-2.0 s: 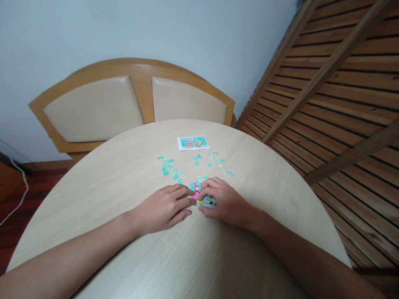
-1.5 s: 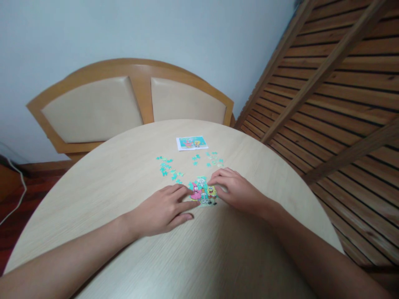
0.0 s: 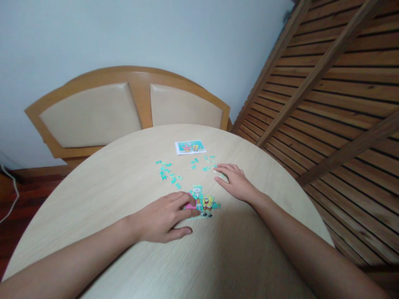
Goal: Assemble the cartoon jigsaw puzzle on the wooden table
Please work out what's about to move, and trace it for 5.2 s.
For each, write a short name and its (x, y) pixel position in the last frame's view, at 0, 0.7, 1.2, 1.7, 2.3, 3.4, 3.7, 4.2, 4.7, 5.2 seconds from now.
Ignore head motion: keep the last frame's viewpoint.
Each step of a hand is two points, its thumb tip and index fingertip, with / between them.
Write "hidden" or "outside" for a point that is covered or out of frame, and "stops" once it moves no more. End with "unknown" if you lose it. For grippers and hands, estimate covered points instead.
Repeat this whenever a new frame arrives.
partly assembled cartoon puzzle: (201, 203) (201, 203) (201, 200) (197, 193) (197, 193) (197, 193) (197, 193) (197, 193) (201, 202) (201, 202)
pale green puzzle piece: hidden (221, 162) (240, 181) (220, 194) (219, 201) (211, 201) (210, 202) (210, 202) (214, 211) (214, 212)
left hand: (193, 233)/(203, 215) (193, 231)/(204, 214) (192, 229)/(204, 209) (190, 223)/(199, 201) (190, 223)/(198, 201) (190, 224)/(199, 201) (190, 223)/(200, 201) (190, 223)/(200, 202) (191, 227)/(203, 212) (191, 227)/(203, 212)
right hand: (216, 177)/(214, 169) (218, 173)/(219, 160) (244, 179)/(242, 184) (222, 192)/(220, 195) (224, 203)/(217, 198) (210, 203)/(208, 201) (210, 201)/(211, 205) (210, 201)/(212, 206) (219, 173)/(215, 168) (211, 168)/(212, 157)

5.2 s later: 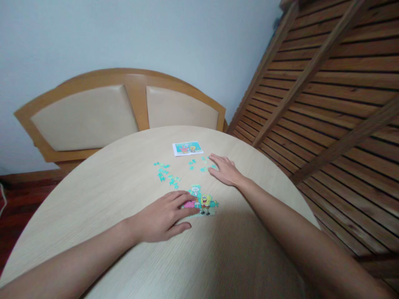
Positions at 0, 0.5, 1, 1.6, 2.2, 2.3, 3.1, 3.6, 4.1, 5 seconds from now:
turquoise puzzle piece: (209, 159) (233, 166) (230, 175) (212, 192) (212, 194) stops
right hand: (209, 169)/(208, 158) (229, 165)/(227, 167) (232, 177)/(227, 175) (211, 194)/(210, 194) (213, 197)/(210, 197) (213, 197)/(210, 197) (213, 197)/(210, 197) (213, 196)/(210, 197) (213, 197)/(211, 197) (211, 201)/(209, 198)

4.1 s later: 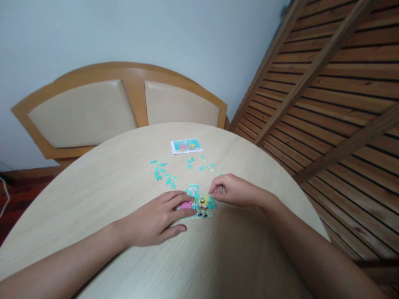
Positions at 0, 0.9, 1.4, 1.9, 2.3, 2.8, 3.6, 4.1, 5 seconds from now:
partly assembled cartoon puzzle: (197, 203) (197, 204) (198, 206) (198, 206) (196, 207) (196, 207) (196, 207) (196, 207) (196, 215)
turquoise patterned puzzle piece: hidden hidden hidden (157, 169) (157, 169) (158, 169) (164, 195) (171, 196) (182, 196)
left hand: (186, 229)/(198, 213) (186, 229)/(198, 214) (186, 229)/(199, 215) (186, 229)/(200, 213) (170, 183)/(174, 172) (161, 177)/(157, 164) (161, 197)/(161, 202) (170, 197)/(174, 198) (178, 196)/(188, 193)
right hand: (212, 197)/(210, 197) (210, 202)/(208, 199) (212, 204)/(210, 201) (212, 204)/(211, 202) (213, 204)/(212, 203) (213, 204)/(211, 202) (213, 204)/(212, 202) (200, 217)/(191, 194) (201, 226)/(191, 202)

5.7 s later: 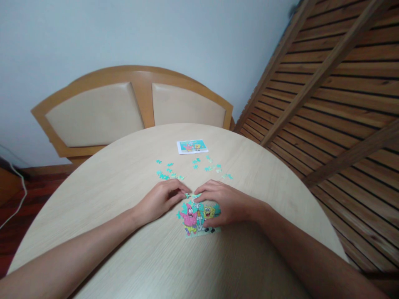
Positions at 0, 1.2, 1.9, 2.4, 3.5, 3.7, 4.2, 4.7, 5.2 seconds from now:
left hand: (186, 194)/(190, 196) (189, 197)/(192, 197) (188, 197)/(192, 197) (190, 207)/(192, 207) (187, 209)/(193, 207) (187, 209)/(193, 206) (172, 182)/(174, 183) (163, 178)/(170, 172) (170, 180)/(172, 175)

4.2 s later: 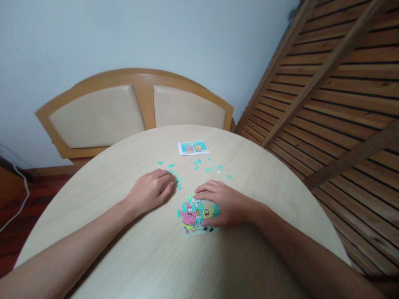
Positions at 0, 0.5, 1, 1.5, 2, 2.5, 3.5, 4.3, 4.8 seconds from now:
light turquoise puzzle piece: (183, 179) (183, 179) (183, 179) (183, 179) (183, 179) (181, 183) (199, 197) (209, 199) (208, 199)
left hand: (173, 183)/(175, 184) (164, 179)/(171, 173) (171, 181)/(173, 176) (171, 188)/(175, 183) (168, 189)/(175, 182) (173, 192)/(178, 186) (194, 207)/(194, 200) (196, 245)/(212, 227) (196, 245)/(212, 226)
right hand: (204, 228)/(193, 200) (204, 228)/(193, 200) (204, 227)/(193, 200) (204, 227)/(193, 199) (204, 227)/(193, 200) (204, 226)/(193, 200) (203, 199)/(196, 197) (210, 201)/(206, 201) (210, 201)/(206, 200)

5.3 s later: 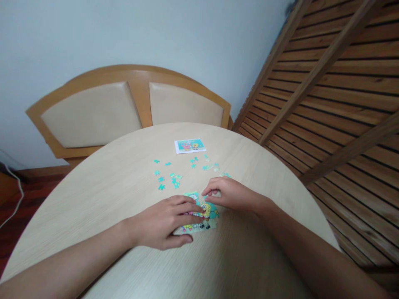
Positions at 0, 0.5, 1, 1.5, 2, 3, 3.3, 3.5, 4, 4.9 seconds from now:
teal puzzle piece: (193, 166) (193, 166) (195, 168) (210, 189) (210, 188) (210, 187) (211, 188) (211, 187) (204, 194) (201, 201)
left hand: (193, 242)/(209, 224) (193, 242)/(210, 224) (196, 244)/(210, 226) (195, 242)/(209, 224) (196, 246)/(209, 224) (201, 252)/(211, 226) stops
right hand: (207, 199)/(202, 198) (206, 182)/(202, 176) (199, 183)/(193, 169) (212, 187)/(207, 188) (212, 192)/(209, 189) (211, 189)/(209, 186) (212, 190)/(208, 186) (212, 190)/(208, 186) (205, 195)/(201, 194) (202, 201)/(201, 201)

